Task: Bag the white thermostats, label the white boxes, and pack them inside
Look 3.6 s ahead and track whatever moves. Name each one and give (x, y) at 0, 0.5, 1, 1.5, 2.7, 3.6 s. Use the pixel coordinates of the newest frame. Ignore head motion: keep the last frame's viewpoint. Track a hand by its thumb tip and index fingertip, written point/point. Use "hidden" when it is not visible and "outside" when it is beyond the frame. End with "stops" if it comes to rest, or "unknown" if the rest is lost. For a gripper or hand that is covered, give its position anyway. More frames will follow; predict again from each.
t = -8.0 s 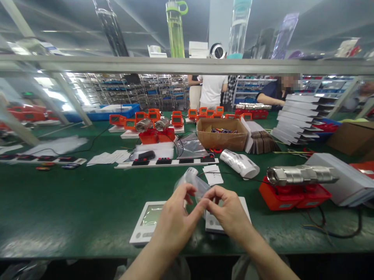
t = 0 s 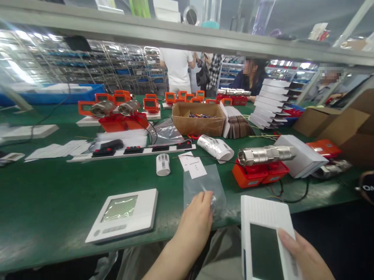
white thermostat: (268, 243) (254, 257) (255, 254) (251, 257) (241, 253) (238, 245)
clear plastic bag: (204, 189) (205, 191) (196, 199) (205, 190) (193, 193) (202, 188)
left hand: (208, 210)/(214, 200) (219, 207)/(226, 209) (223, 204)/(225, 211) (225, 205)/(226, 211) (215, 208)/(219, 210) (212, 213)/(214, 212)
right hand: (276, 227)/(263, 224) (257, 234)/(246, 226) (255, 230)/(245, 221) (247, 232)/(241, 228) (237, 229)/(233, 230) (235, 223)/(235, 230)

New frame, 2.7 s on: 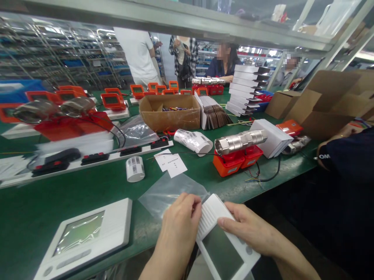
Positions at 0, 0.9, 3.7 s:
white thermostat: (224, 243) (220, 236) (205, 215)
clear plastic bag: (171, 194) (180, 188) (168, 192)
right hand: (218, 221)/(215, 222) (217, 215)/(217, 222) (216, 223)/(210, 205)

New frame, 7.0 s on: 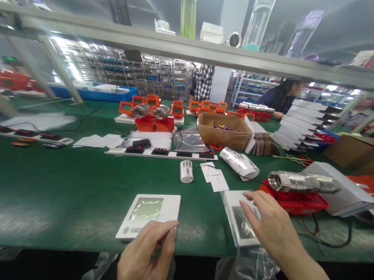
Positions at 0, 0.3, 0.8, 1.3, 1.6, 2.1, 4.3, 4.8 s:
white thermostat: (150, 216) (150, 216) (150, 216) (150, 216) (171, 219) (158, 200) (179, 217) (179, 217)
white paper card: (219, 182) (219, 182) (216, 180) (217, 179) (216, 181) (196, 188) hidden (154, 229)
left hand: (170, 232)/(178, 228) (129, 226)/(130, 214) (157, 232)/(145, 201) (166, 224)/(160, 189) (168, 247)/(180, 193) (158, 188)/(174, 193) (164, 137)/(162, 134) (152, 103)/(152, 107)
right hand: (245, 201)/(245, 196) (229, 181)/(227, 180) (213, 182)/(210, 183) (215, 184)/(225, 179) (216, 185)/(222, 174) (199, 195)/(196, 197) unknown

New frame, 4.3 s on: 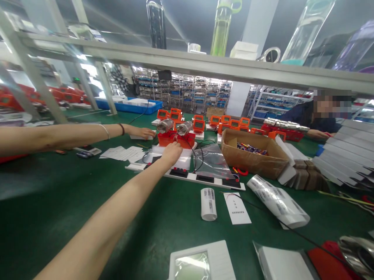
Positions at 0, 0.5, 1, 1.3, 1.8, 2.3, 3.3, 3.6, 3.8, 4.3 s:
white thermostat: (202, 264) (202, 264) (202, 264) (202, 264) (202, 264) (202, 264) outside outside outside outside
clear plastic bag: hidden (181, 137) (179, 171) (200, 231) (193, 260) (170, 273) (207, 228) (173, 247) (148, 265) (179, 249)
left hand: (185, 154)/(182, 151) (179, 120)/(178, 124) (191, 179)/(181, 188) (183, 244)/(181, 262) (180, 274)/(172, 255) (141, 268)/(131, 263) (197, 271)/outside outside (156, 257)/outside (181, 245)/(194, 247)

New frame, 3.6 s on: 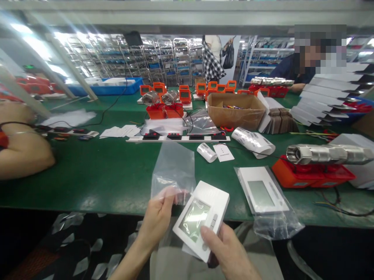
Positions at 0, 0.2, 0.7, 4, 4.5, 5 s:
white thermostat: (202, 219) (206, 201) (201, 200) hidden hidden (220, 236)
clear plastic bag: (174, 173) (158, 177) (177, 171) (138, 149) (182, 179) (191, 183)
left hand: (174, 188)/(174, 205) (161, 173)/(166, 188) (177, 168)/(188, 170) (153, 156)/(150, 163) (186, 198)/(192, 192) (191, 206)/(193, 212)
right hand: (201, 224)/(198, 221) (212, 218)/(215, 217) (203, 211)/(203, 194) unknown

